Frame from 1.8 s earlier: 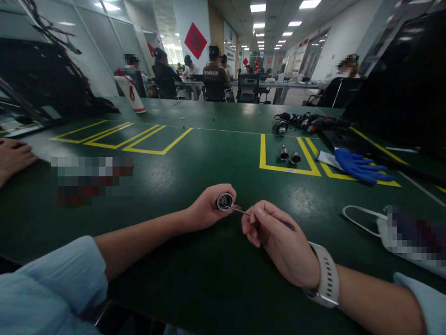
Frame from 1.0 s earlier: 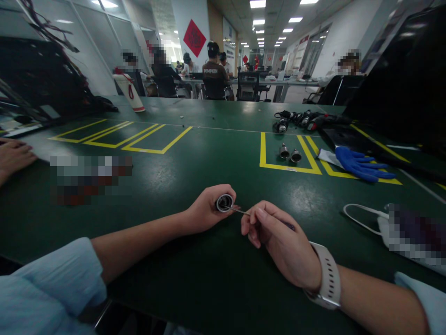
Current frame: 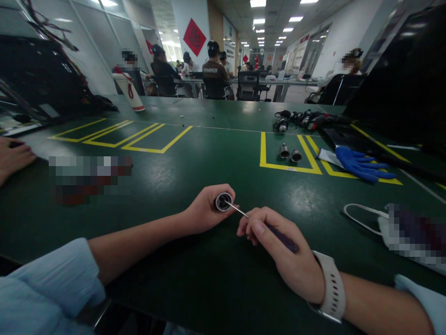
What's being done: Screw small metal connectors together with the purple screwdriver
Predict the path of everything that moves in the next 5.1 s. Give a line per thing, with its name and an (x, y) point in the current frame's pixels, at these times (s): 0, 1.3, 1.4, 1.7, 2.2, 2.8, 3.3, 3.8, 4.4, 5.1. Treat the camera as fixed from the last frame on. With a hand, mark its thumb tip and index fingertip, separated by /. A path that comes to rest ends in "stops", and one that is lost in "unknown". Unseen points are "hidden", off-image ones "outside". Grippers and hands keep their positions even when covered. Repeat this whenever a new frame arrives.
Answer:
purple-handled screwdriver: (264, 227) (270, 221) (269, 225) (267, 215) (268, 213) (266, 214) (271, 216) (275, 224) (241, 264) (222, 254)
small metal connector: (224, 202) (226, 218) (226, 221) (227, 221) (225, 216) (225, 216) (225, 213) (230, 198) (254, 145) (278, 146)
left hand: (239, 209)/(231, 207) (239, 226)/(234, 226) (238, 229)/(234, 230) (240, 230)/(234, 230) (242, 228)/(234, 227) (242, 228)/(234, 227) (230, 212)/(233, 223) (236, 204)/(237, 203) (256, 151)/(256, 144) (275, 155)/(280, 142)
right hand: (254, 222)/(250, 242) (252, 209)/(254, 241) (248, 213)/(252, 245) (257, 201)/(261, 226) (260, 200)/(261, 226) (257, 200)/(261, 225) (255, 204)/(259, 233) (262, 218)/(259, 236) (238, 303)/(243, 306) (213, 308)/(226, 289)

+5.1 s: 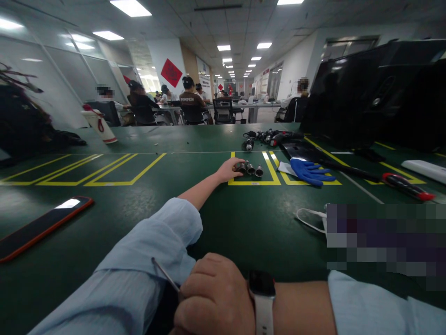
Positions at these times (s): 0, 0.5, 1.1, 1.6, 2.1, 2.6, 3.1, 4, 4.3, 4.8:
purple-handled screwdriver: (176, 288) (198, 262) (196, 260) (208, 241) (215, 252) (223, 248) (223, 233) (206, 270) (158, 333) (204, 272)
small metal connector: (240, 167) (234, 169) (234, 169) (234, 169) (239, 169) (202, 206) (195, 214) (193, 208) (190, 206) (185, 206)
left hand: (241, 175)/(244, 162) (222, 273)/(235, 264) (216, 315)/(231, 294) (184, 274)/(206, 277) (244, 175)/(245, 166) (215, 218)/(217, 203) (209, 228)/(213, 215) (208, 215)/(206, 204) (198, 204)/(200, 198) (192, 199)/(195, 197)
right hand: outside/(178, 328) (188, 279)/(181, 277) (180, 274)/(182, 264) (194, 247)/(191, 240) (206, 262)/(193, 253) (211, 253)/(201, 244) (211, 240)/(206, 232) (198, 280)/(182, 278) outside (196, 292)/(192, 277)

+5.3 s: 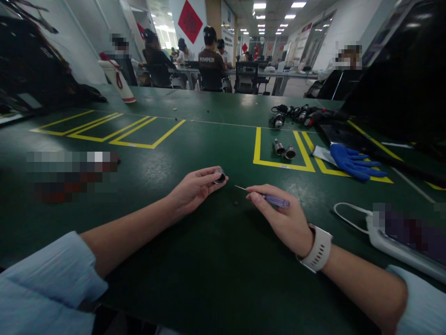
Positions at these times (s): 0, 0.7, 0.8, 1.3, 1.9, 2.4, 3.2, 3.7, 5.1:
purple-handled screwdriver: (265, 196) (267, 198) (268, 197) (261, 200) (251, 209) (249, 212) (249, 214) (248, 216) (245, 216)
small metal connector: (220, 176) (222, 177) (221, 177) (221, 177) (223, 182) (224, 183) (225, 185) (225, 186) hidden
tiny dark screw: (236, 203) (236, 203) (244, 209) (228, 187) hidden hidden hidden hidden hidden
left hand: (219, 177)/(223, 169) (220, 185)/(224, 169) (221, 187)/(224, 169) (224, 188)/(227, 169) (229, 191)/(229, 173) (229, 188)/(229, 174) (229, 190)/(232, 175) (229, 191)/(232, 177) unknown
right hand: (253, 196)/(245, 195) (253, 194)/(251, 207) (254, 192)/(253, 207) (250, 199)/(241, 197) (240, 211)/(229, 202) (239, 214)/(228, 203) (238, 215)/(226, 205) (238, 216)/(226, 208) (236, 219)/(227, 208)

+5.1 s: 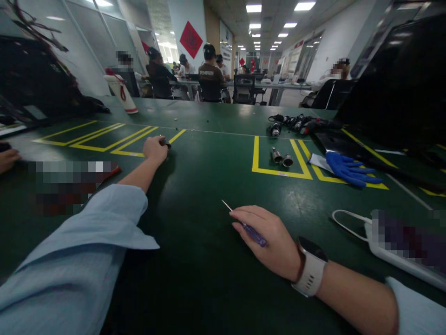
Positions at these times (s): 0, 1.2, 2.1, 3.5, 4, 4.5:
purple-handled screwdriver: (245, 225) (252, 240) (251, 220) (263, 217) (271, 212) (267, 214)
small metal connector: (276, 156) (277, 159) (234, 211) (227, 202) stops
right hand: (237, 227)/(228, 217) (240, 242)/(230, 235) (243, 227)/(232, 209) (251, 209)/(249, 227) (259, 200)/(258, 222) (257, 205)/(253, 223)

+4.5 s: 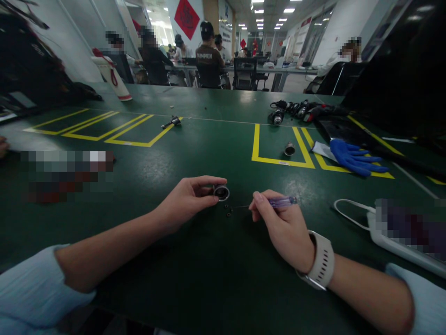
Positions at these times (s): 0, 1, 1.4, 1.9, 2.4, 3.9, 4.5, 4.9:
purple-handled screwdriver: (266, 204) (268, 201) (266, 206) (263, 207) (262, 197) (252, 236) (266, 201) (262, 203)
small metal connector: (222, 194) (221, 195) (223, 196) (225, 198) (223, 195) (219, 199) (221, 204) (223, 205)
left hand: (222, 201)/(228, 181) (223, 202)/(228, 183) (224, 203)/(229, 184) (227, 206)/(232, 186) (224, 204)/(230, 184) (227, 202)/(227, 191) (227, 207)/(229, 197) (229, 210)/(231, 199)
right hand: (255, 195)/(251, 212) (256, 190)/(253, 208) (252, 197)/(250, 215) (247, 199)/(247, 219) (252, 185)/(251, 203) (234, 229)/(230, 234) (250, 192)/(248, 209) (247, 193)/(244, 212)

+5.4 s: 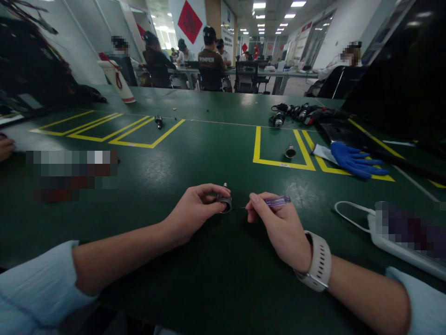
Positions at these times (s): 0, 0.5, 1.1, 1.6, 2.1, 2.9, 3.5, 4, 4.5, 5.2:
purple-handled screwdriver: (266, 204) (266, 195) (265, 214) (256, 230) (247, 248) (248, 246) (247, 245) (261, 203) (257, 206) (262, 213)
small metal connector: (224, 202) (219, 192) (223, 195) (222, 199) (223, 201) (223, 202) (222, 203) (216, 189) (218, 193) (223, 196)
left hand: (230, 207)/(232, 196) (221, 193)/(224, 182) (227, 199)/(229, 183) (229, 202)/(232, 188) (229, 204)/(233, 191) (229, 203)/(233, 192) (229, 202)/(233, 193) (219, 190)/(223, 179) (220, 195)/(226, 182) (224, 199)/(227, 185)
right hand: (250, 196)/(246, 211) (260, 184)/(254, 195) (250, 210)/(241, 217) (239, 226)/(234, 230) (230, 237)/(229, 240) (234, 237)/(230, 240) (233, 237)/(228, 238) (249, 195)/(244, 208) (246, 199)/(244, 216) (249, 211)/(238, 217)

